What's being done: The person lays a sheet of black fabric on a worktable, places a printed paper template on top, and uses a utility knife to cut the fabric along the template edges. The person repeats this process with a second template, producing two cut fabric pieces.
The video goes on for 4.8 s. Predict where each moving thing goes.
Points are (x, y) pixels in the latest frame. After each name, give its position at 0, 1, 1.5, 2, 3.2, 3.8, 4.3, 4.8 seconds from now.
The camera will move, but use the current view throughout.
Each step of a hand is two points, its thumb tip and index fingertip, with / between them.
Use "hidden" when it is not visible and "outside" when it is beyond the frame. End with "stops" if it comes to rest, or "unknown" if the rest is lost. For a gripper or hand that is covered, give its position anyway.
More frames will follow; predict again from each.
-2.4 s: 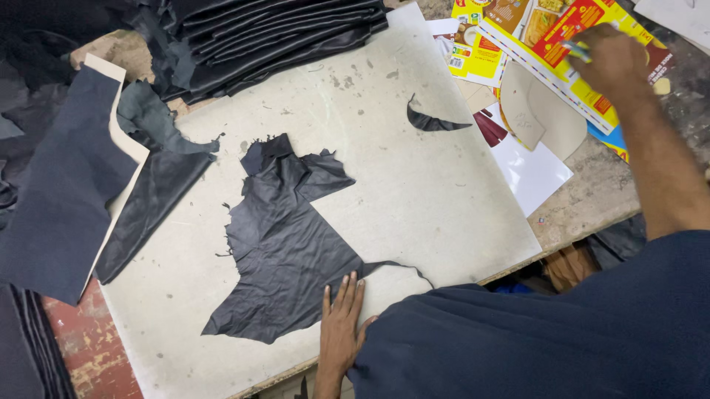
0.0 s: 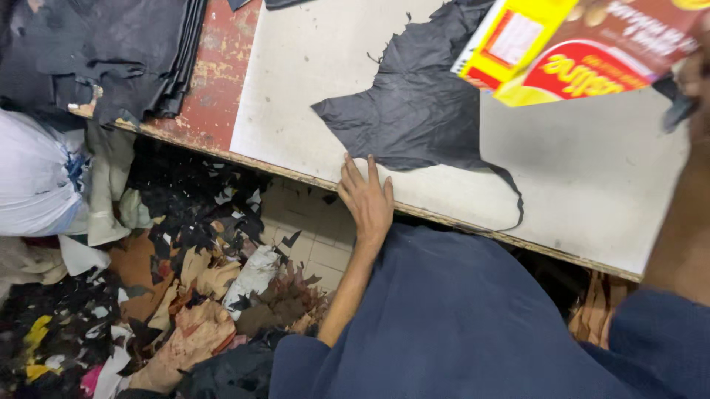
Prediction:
yellow printed cardboard template: hidden (406, 77) (418, 120) (423, 124) (416, 173) (412, 160) (479, 158) (405, 100)
ragged black leather sheet: (416, 100) (438, 89) (422, 85) (422, 85) (437, 92) (425, 89) (414, 87) (414, 87)
teal utility knife: hidden (410, 151) (422, 164) (451, 171) (440, 200) (425, 196) (438, 202) (452, 209)
left hand: (389, 178)/(370, 156) (351, 147)/(354, 121) (363, 148)/(362, 118) (367, 147)/(371, 121) (477, 15)/outside unknown

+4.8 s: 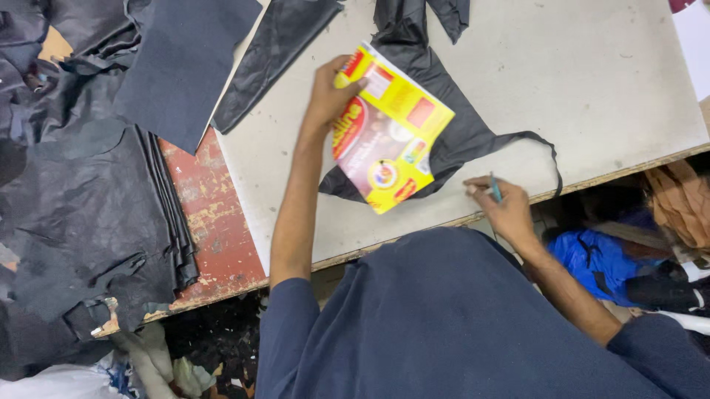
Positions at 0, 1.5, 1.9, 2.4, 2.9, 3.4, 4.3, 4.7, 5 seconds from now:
yellow printed cardboard template: (385, 127) (418, 116) (412, 115) (412, 120) (414, 124) (412, 121) (410, 115) (411, 112) (415, 116)
teal utility knife: (496, 191) (511, 121) (516, 88) (502, 120) (504, 130) (491, 118) (465, 164) (456, 167) (475, 96)
left hand: (366, 80)/(361, 60) (409, 195)/(391, 174) (409, 186)/(383, 171) (407, 189)/(378, 175) (408, 196)/(382, 182) (405, 191)/(380, 178) (403, 127)/(411, 97) (401, 127)/(410, 96) (414, 168)/(398, 146)
right hand: (467, 189)/(464, 185) (499, 128)/(482, 104) (505, 101)/(486, 92) (511, 121)/(471, 114) (512, 128)/(474, 119) (499, 117)/(464, 116) (459, 162)/(449, 159) (461, 164)/(445, 159) (466, 120)/(453, 97)

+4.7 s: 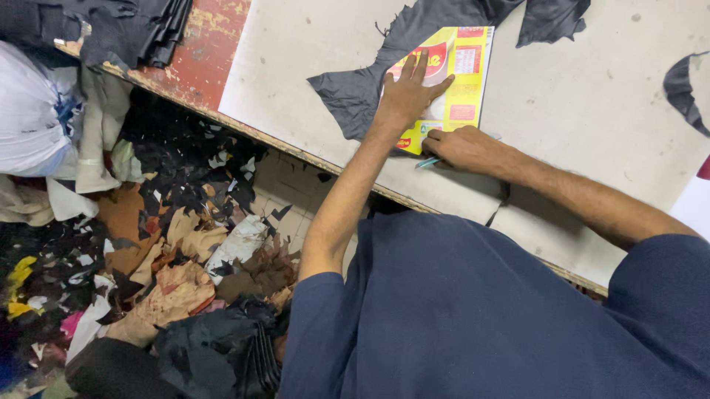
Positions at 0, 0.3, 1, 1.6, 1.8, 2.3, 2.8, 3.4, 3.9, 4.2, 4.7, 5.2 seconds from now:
teal utility knife: (433, 161) (494, 114) (481, 134) (480, 143) (480, 143) (480, 140) (482, 135) (512, 67) (502, 61) (489, 115) (495, 172) (518, 51)
left hand: (423, 95)/(452, 74) (402, 133)/(405, 104) (380, 149)/(378, 132) (372, 146)/(374, 125) (372, 145)/(374, 124) (374, 146)/(378, 126) (426, 115)/(443, 87) (432, 86)/(477, 61) (447, 96)/(487, 83) (445, 107)/(488, 87) (444, 106)/(488, 86) (440, 120)/(486, 81)
right hand: (439, 162)/(431, 147) (471, 129)/(479, 101) (466, 146)/(471, 116) (467, 148)/(468, 126) (467, 146)/(469, 126) (467, 144)/(469, 126) (469, 141)/(470, 121) (512, 79)/(517, 57) (500, 67)/(502, 44) (483, 123)/(491, 103) (497, 202)/(499, 190) (521, 63)/(517, 46)

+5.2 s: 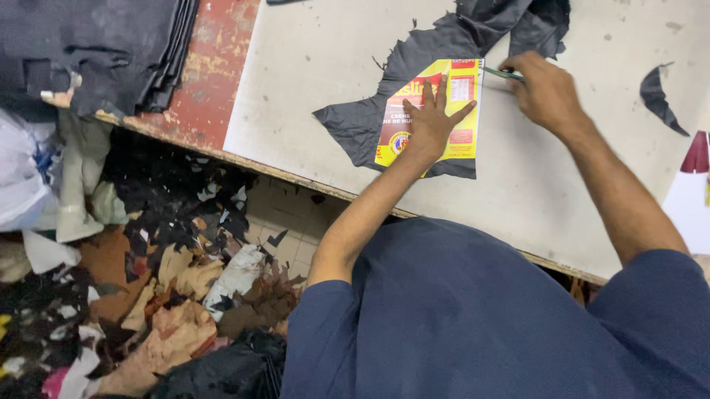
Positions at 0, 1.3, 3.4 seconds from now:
yellow printed cardboard template: (433, 113) (434, 118) (451, 135)
teal utility knife: (505, 74) (455, 47) (395, 197)
left hand: (435, 139)/(475, 101) (426, 135)/(446, 97) (429, 121)/(438, 114)
right hand: (509, 85)/(504, 70) (478, 54)/(457, 44) (394, 204)/(395, 186)

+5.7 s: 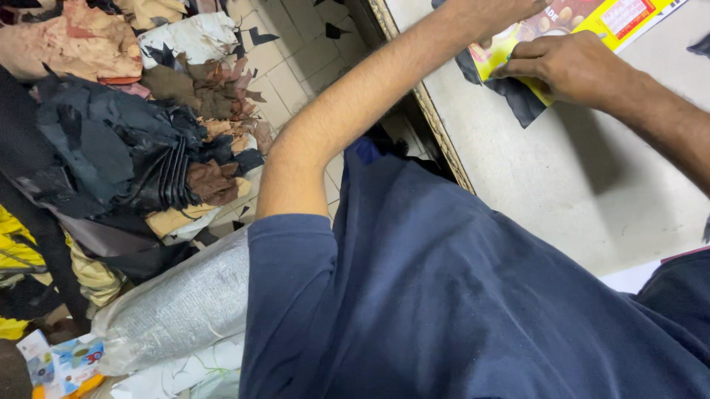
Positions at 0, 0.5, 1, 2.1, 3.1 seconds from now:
yellow printed cardboard template: hidden (563, 31) (564, 31) (540, 17) hidden
ragged black leather sheet: (468, 61) (468, 61) (468, 61) outside outside
teal utility knife: (505, 73) (532, 83) (562, 127) (622, 2) hidden
right hand: (537, 79)/(498, 72) (551, 101)/(527, 73) (574, 151)/(561, 115) (575, 39)/outside unknown

